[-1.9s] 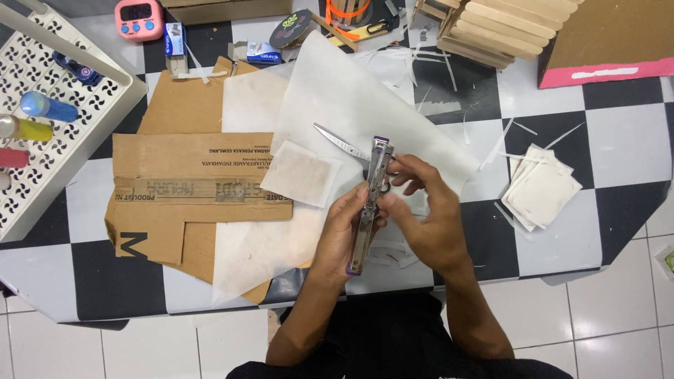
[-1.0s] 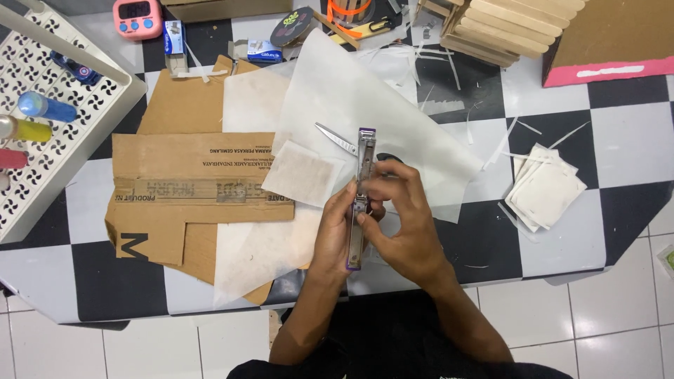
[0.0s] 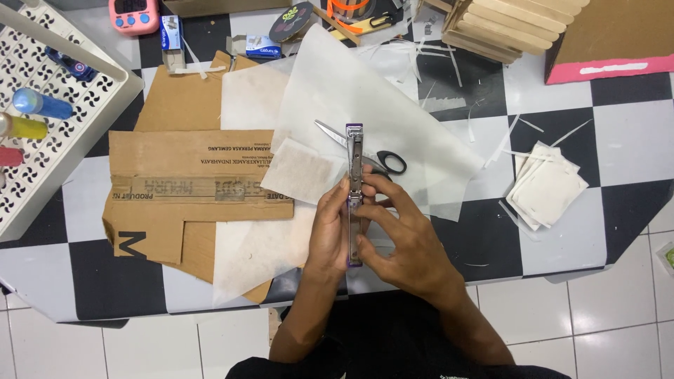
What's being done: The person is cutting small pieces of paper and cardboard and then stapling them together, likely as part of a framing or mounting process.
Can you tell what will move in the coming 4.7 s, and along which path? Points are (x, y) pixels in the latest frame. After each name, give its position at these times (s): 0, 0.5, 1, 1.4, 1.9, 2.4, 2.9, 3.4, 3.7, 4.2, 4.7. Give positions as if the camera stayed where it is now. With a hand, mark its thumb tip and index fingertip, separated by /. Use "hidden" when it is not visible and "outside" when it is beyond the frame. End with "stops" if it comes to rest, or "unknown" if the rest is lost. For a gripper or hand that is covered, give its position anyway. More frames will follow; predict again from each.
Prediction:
purple and metal stapler: (355, 196) (352, 193) (357, 194) (361, 197) (362, 203) (357, 207) (361, 214) (367, 219) (365, 217) (354, 209) (351, 212)
left hand: (347, 178)/(370, 169) (344, 175)/(366, 168) (349, 175)/(371, 166) (354, 178)/(373, 173) (354, 180)/(372, 178) (352, 177)/(371, 182) (368, 191)/(379, 184) (362, 189)/(366, 165) (361, 188)/(366, 163) (343, 179)/(361, 164) (342, 180)/(363, 167)
right hand: (357, 234)/(354, 215) (353, 222)/(347, 208) (365, 189)/(363, 165) (366, 177)/(364, 152) (364, 185)/(363, 170) (360, 190)/(358, 173) (381, 186)/(362, 181) (384, 186)/(361, 184) (379, 191)/(362, 182) (349, 215)/(345, 215) (391, 67)/(390, 61)

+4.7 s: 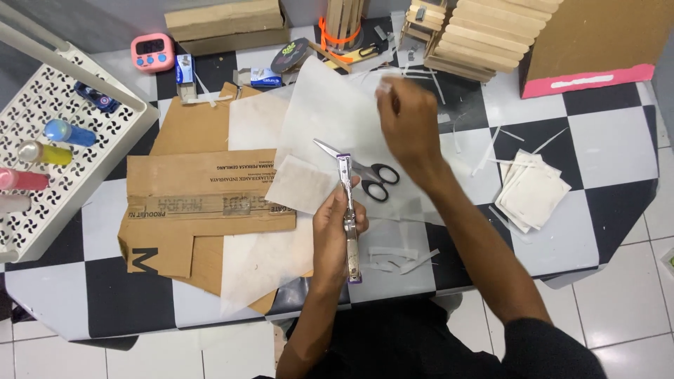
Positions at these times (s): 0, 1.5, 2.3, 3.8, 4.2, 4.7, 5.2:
purple and metal stapler: (350, 219) (348, 217) (347, 222) (359, 228) stops
small strip of staples: hidden (362, 100) (344, 199) hidden hidden hidden hidden
left hand: (340, 189)/(359, 178) (336, 186)/(357, 175) (334, 190)/(360, 194) (348, 195)/(371, 207) (347, 191)/(373, 210) (353, 197)/(377, 208) (360, 201)/(384, 206)
right hand: (379, 89)/(378, 84) (366, 102)/(365, 92) (349, 205)/(339, 197) (373, 179)/(370, 159) (360, 205)/(366, 166) (367, 197)/(366, 189) (377, 191)/(375, 161)

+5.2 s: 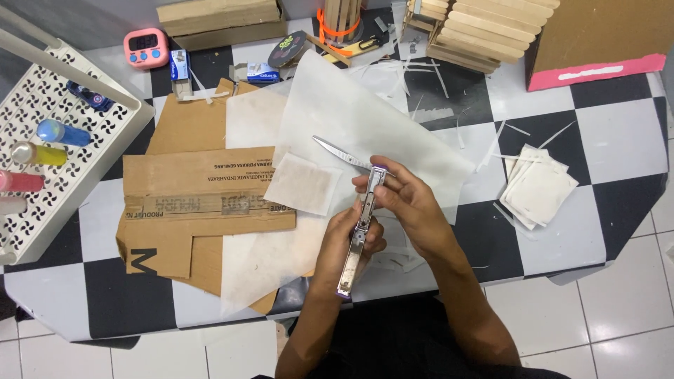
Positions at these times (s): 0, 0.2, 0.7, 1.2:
purple and metal stapler: (361, 227) (361, 229) (342, 257) (425, 193)
left hand: (360, 199)/(385, 203) (358, 194)/(382, 208) (351, 196)/(366, 203) (291, 204)/(314, 200)
right hand: (377, 189)/(375, 157) (368, 204)/(375, 153) (348, 284)/(329, 225) (419, 172)/(404, 171)

